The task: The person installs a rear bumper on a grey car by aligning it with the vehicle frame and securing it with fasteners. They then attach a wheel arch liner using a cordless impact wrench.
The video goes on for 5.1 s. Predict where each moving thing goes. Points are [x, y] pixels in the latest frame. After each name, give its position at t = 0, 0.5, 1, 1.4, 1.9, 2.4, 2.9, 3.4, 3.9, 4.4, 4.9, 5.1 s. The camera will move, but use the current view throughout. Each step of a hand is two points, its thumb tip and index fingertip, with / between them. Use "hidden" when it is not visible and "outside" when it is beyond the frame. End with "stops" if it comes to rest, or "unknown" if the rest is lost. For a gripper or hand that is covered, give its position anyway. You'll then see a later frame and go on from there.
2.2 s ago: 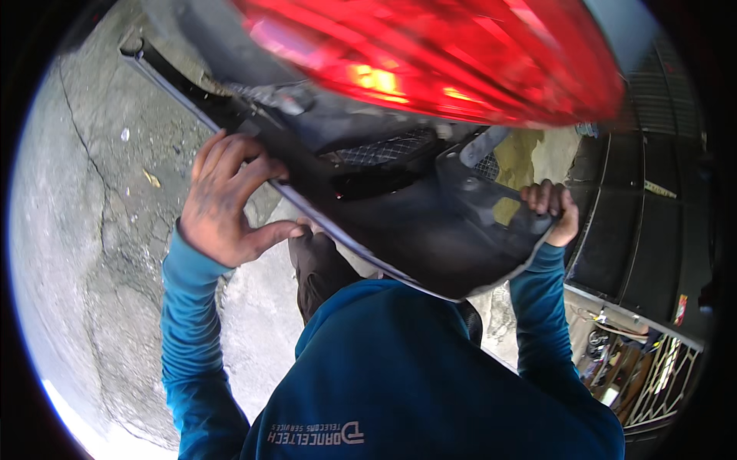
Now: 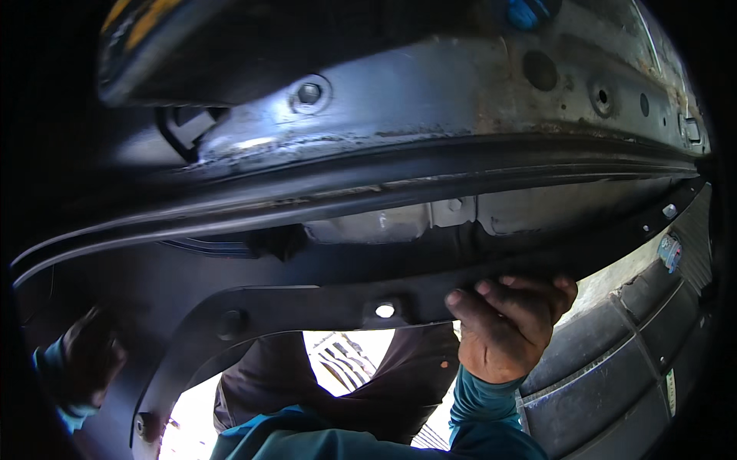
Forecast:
grey rear bumper: [334, 301] [427, 303] [410, 310] [365, 317] [371, 312] [399, 309] [397, 310] [370, 305] [317, 279] [235, 361] [131, 386] [111, 384]
left hand: [125, 354]/[128, 333] [356, 240]/[368, 231] [457, 262]/[474, 253] [469, 262]/[494, 247] [478, 260]/[498, 253] [479, 274]/[504, 264] [468, 269]/[498, 249] [409, 214]/[413, 192] [355, 208]/[365, 182] [109, 365]/[119, 329] unknown
right hand: [451, 306]/[448, 302] [441, 324]/[435, 321] [443, 322]/[444, 312] [458, 324]/[458, 306] [459, 321]/[466, 305] [461, 322]/[473, 312] [497, 324]/[504, 303] [474, 317]/[485, 307] [486, 277]/[477, 269] [480, 261]/[475, 254] [490, 241]/[489, 220] [430, 324]/[432, 281]

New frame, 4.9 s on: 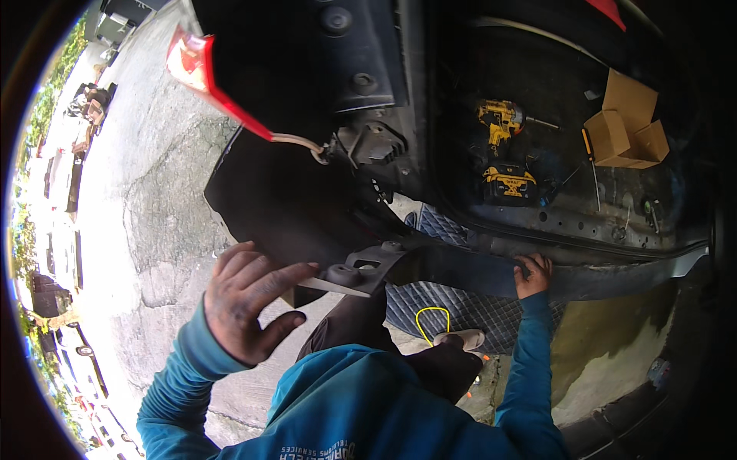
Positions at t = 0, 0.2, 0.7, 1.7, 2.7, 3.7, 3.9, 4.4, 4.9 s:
grey rear bumper: [397, 259] [370, 256] [304, 238] [313, 166] [316, 129] [326, 156] [358, 149] [364, 129] [363, 119]
left hand: [297, 318]/[310, 266] [304, 340]/[315, 296] [274, 334]/[301, 319] [272, 99]/[286, 103] [315, 47]/[335, 62] [324, 17]/[337, 34] [335, 5]/[352, 25] [339, 10]/[350, 26] [350, 17]/[354, 26]
right hand: [518, 269]/[519, 260] [503, 275]/[508, 255] [346, 348]/[390, 298] [407, 228]/[443, 206] [403, 261]/[435, 243] [407, 239]/[435, 238] [391, 219]/[420, 205] [417, 199]/[442, 206] [337, 162]/[383, 184]

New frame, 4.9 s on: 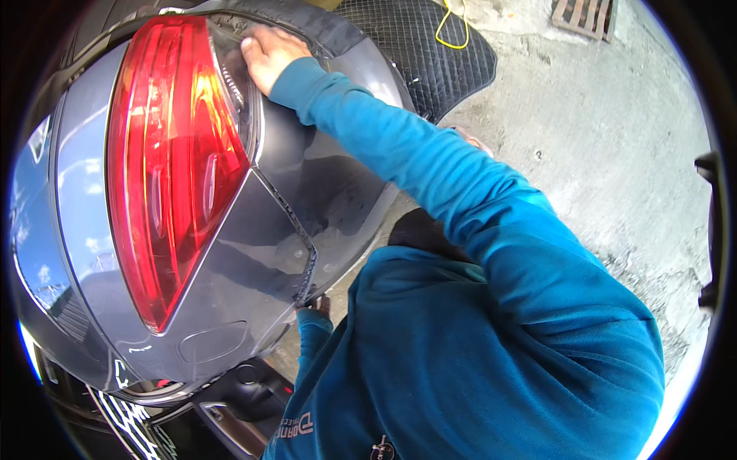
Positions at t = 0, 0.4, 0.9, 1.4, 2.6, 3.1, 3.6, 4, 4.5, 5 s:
grey rear bumper: [328, 172] [306, 185] [285, 199] [303, 200] [337, 229] [325, 242] [318, 261] [329, 248] [356, 214] [328, 250]
left hand: [295, 302]/[303, 296] [291, 311]/[307, 312] [294, 311]/[300, 308] [293, 308]/[300, 304] [328, 286]/[316, 279] [317, 289]/[305, 285] [319, 290]/[308, 283] [317, 289]/[305, 280] [309, 295]/[297, 284] [310, 298]/[306, 287]
right hand: [245, 49]/[249, 36] [263, 129]/[258, 41] [266, 120]/[252, 42] [254, 126]/[246, 41] [303, 132]/[296, 88] [306, 133]/[300, 94] [303, 193]/[314, 144] [341, 217]/[353, 190] [381, 265]/[394, 242] [342, 274]/[355, 257]

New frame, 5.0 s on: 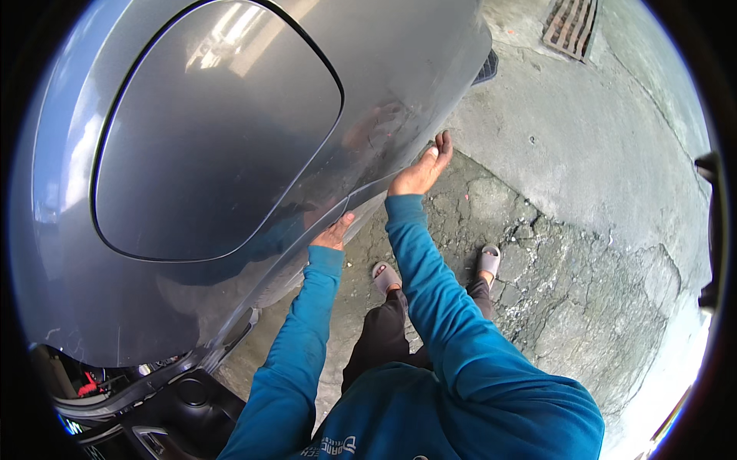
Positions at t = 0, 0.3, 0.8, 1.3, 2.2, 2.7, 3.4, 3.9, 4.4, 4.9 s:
grey rear bumper: [415, 121] [424, 116] [418, 104] [424, 96] [425, 104] [392, 98] [401, 144] [411, 134] [360, 146] [373, 112]
left hand: [351, 214]/[340, 204] [338, 220]/[328, 211] [326, 216]/[310, 208] [375, 186]/[369, 184] [377, 201]/[355, 193] [380, 206]/[361, 197] [327, 239]/[312, 239] [343, 224]/[326, 227] [358, 186]/[336, 172] [354, 196]/[331, 177]
right hand: [436, 148]/[449, 133] [390, 151]/[410, 136] [467, 292]/[467, 282] [524, 307]/[527, 302] [583, 214]/[582, 208] [418, 165]/[418, 137] [424, 178]/[433, 149] [423, 155]/[425, 133] [401, 140]/[388, 136] [395, 144]/[384, 133]

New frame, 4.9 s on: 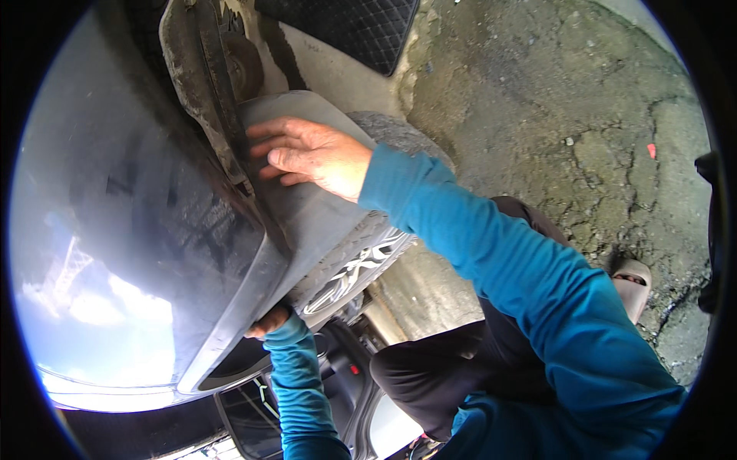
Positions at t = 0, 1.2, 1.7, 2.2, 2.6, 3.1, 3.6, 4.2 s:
grey rear bumper: [144, 219] [104, 209] [115, 213] [109, 193] [102, 185] [96, 193] [99, 193] [144, 210]
left hand: [238, 325]/[219, 290] [249, 305]/[238, 275] [310, 364]/[282, 333] [82, 362]/[47, 312] [250, 357]/[238, 351] [240, 318]/[227, 310] [240, 317]/[230, 308] [246, 309]/[234, 303]
right hand: [268, 160]/[252, 135] [236, 153]/[248, 120] [229, 151]/[246, 121] [213, 149]/[229, 146] [216, 152]/[227, 144] [208, 149]/[239, 135] [219, 114]/[237, 117] [231, 70]/[229, 83]

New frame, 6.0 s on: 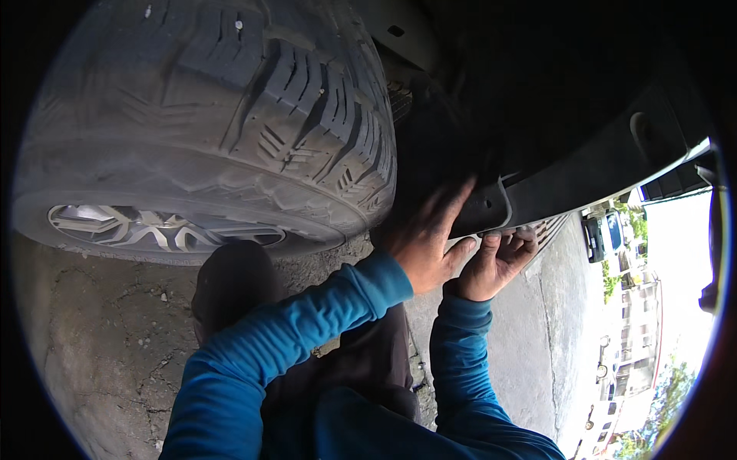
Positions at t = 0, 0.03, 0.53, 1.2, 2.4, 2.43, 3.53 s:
grey rear bumper: [599, 167] [599, 168] [605, 165] [607, 156] [554, 175] [548, 168] [456, 92]
left hand: [466, 243]/[472, 180] [471, 240]/[470, 175] [489, 242]/[474, 159] [520, 238]/[497, 141] [460, 234]/[431, 189] [459, 235]/[429, 189] [429, 403]/[383, 433]
right hand: [489, 233]/[517, 228] [492, 231]/[518, 226] [498, 226]/[510, 232] [505, 224]/[507, 230] [501, 226]/[503, 229] [500, 228]/[501, 229] outside

